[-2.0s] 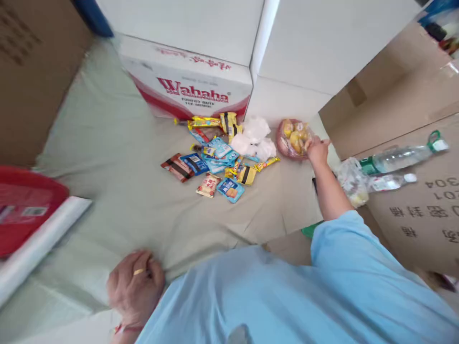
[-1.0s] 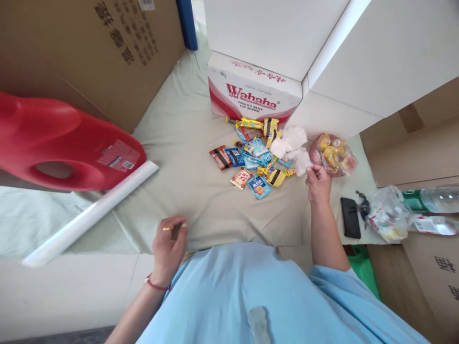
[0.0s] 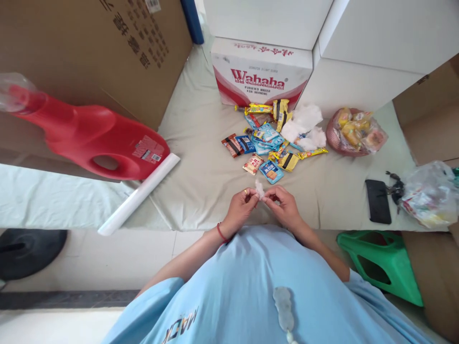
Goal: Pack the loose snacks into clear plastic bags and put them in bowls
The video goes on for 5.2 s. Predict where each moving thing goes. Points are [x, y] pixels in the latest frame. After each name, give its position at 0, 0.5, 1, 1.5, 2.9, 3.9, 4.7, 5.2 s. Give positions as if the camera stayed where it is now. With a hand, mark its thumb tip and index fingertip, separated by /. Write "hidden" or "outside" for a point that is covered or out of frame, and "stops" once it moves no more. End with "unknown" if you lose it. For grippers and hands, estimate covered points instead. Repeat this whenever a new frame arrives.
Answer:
clear plastic bag: [260, 191] [261, 190] [258, 187] [261, 189] [256, 199] [260, 203] [251, 198] [250, 202]
left hand: [260, 194]/[259, 199] [248, 192]/[246, 197] [237, 179]/[247, 192] [252, 190]/[248, 196] [237, 195]/[238, 200] [251, 196]/[253, 200] [243, 192]/[246, 196] [241, 190]/[239, 192]
right hand: [263, 199]/[265, 198] [275, 192]/[279, 193] [266, 198]/[266, 201] [271, 204]/[265, 205] [266, 190]/[269, 193] [268, 188]/[270, 192] [255, 198]/[249, 198] [257, 200]/[251, 200]

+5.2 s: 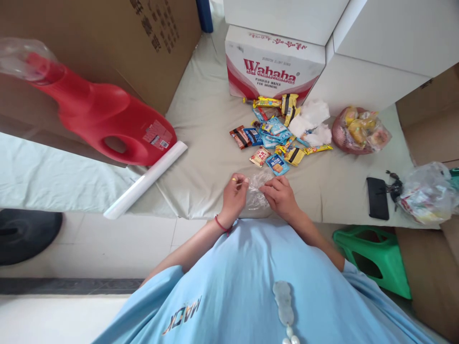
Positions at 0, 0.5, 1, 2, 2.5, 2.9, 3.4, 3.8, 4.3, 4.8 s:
clear plastic bag: [257, 192] [256, 184] [249, 190] [261, 184] [242, 188] [244, 184] [243, 181] [251, 186] [242, 186] [245, 187]
left hand: [248, 180]/[246, 182] [225, 171]/[221, 176] [215, 171]/[215, 174] [255, 181]/[255, 189] [216, 173]/[214, 178] [226, 187]/[221, 168] [218, 212]/[223, 215] [233, 186]/[237, 180] [205, 227]/[217, 227] [234, 185]/[234, 175]
right hand: [264, 190]/[257, 191] [289, 174]/[291, 175] [283, 176]/[287, 177] [267, 181]/[266, 183] [280, 175]/[284, 178] [273, 177]/[278, 181] [277, 176]/[280, 179] [277, 177]/[281, 179] [276, 169]/[276, 171] [266, 195]/[259, 188]

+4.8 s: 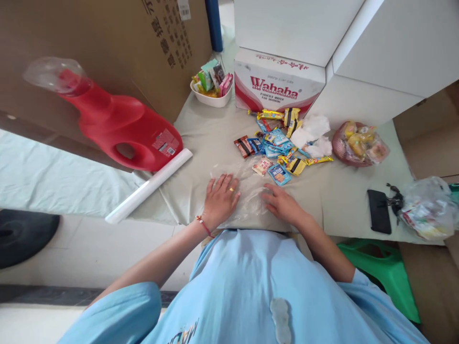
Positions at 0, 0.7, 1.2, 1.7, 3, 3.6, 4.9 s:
pink bowl of bagged snacks: [357, 144] [357, 144] [362, 145] hidden [390, 141] stops
yellow snack packet with a black stripe: [296, 166] [296, 166] [296, 166] [296, 166] [304, 173] [261, 166] [245, 188]
left hand: [237, 193]/[238, 183] [229, 187]/[225, 170] [228, 185]/[224, 171] [228, 186]/[224, 170] [228, 202]/[228, 183] [228, 205]/[229, 187] [228, 193]/[227, 176]
right hand: [268, 204]/[261, 197] [334, 180]/[333, 173] [351, 166]/[353, 167] unknown

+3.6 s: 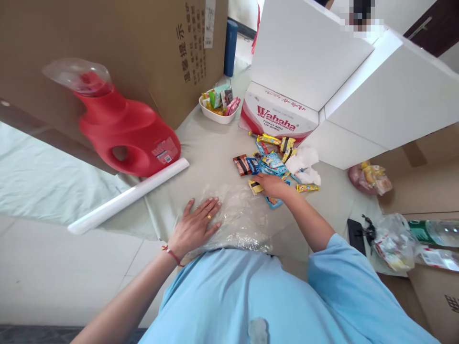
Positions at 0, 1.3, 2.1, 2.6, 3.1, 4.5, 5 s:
clear plastic bag: [239, 220] [239, 220] [233, 214] [230, 200] [227, 194] [235, 207] [242, 208]
yellow snack packet with a black stripe: [255, 186] [238, 207] [234, 206] [234, 206] [227, 207] [227, 208] [231, 205]
left hand: [219, 224]/[222, 204] [220, 211]/[221, 192] [205, 238]/[211, 228] [203, 205]/[202, 213] [203, 212]/[211, 202] [209, 212]/[210, 210] [234, 219]/[239, 205]
right hand: [261, 192]/[251, 182] [243, 214]/[238, 200] [264, 226]/[256, 228] [260, 194]/[257, 190] [230, 205]/[226, 201] [234, 218]/[222, 215] [253, 209]/[248, 202]

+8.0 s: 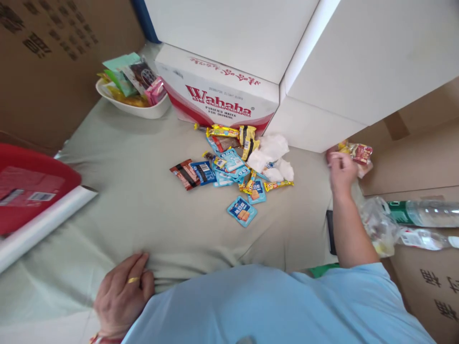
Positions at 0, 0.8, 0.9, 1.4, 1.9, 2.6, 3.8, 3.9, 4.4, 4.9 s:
clear plastic bag: hidden [239, 219] [231, 227] [211, 230] [210, 234] [199, 240] [191, 231] [195, 232] [198, 230] [198, 260]
left hand: [147, 271]/[146, 254] [196, 248]/[207, 245] [213, 241]/[218, 236] [212, 236]/[213, 240] [198, 232]/[198, 242] [173, 234]/[185, 226] [181, 241]/[178, 240] [190, 239]/[184, 241] [138, 238]/[138, 241] [129, 242]/[133, 244]
right hand: [337, 158]/[330, 156] [242, 226]/[244, 221] [234, 231]/[234, 228] [218, 241]/[218, 234] [219, 242]/[223, 240] [223, 247]/[226, 246] [211, 237]/[215, 237] [212, 237]/[216, 237] [238, 226]/[241, 228] [238, 226]/[238, 222]

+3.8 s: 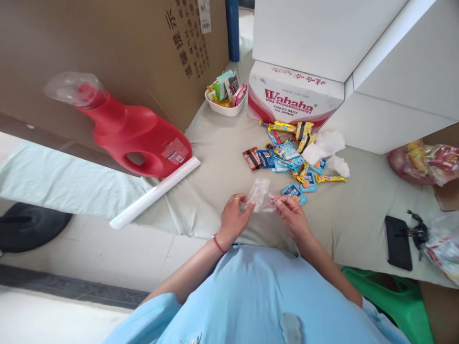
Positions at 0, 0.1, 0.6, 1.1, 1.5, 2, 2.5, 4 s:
clear plastic bag: [260, 196] [261, 197] [264, 196] [268, 214] [263, 228] [253, 198] [249, 195] [248, 204]
left hand: [252, 202]/[248, 202] [256, 203]/[251, 204] [229, 191]/[225, 195] [231, 188]/[227, 193] [245, 204]/[245, 206] [228, 199]/[244, 191] [242, 232]/[254, 224] [225, 202]/[220, 205]
right hand: [277, 201]/[276, 205] [278, 201]/[277, 205] [296, 199]/[296, 204] [299, 197]/[296, 197] [252, 207]/[246, 199] [273, 208]/[264, 211] [258, 208]/[258, 199] [274, 204]/[274, 204]

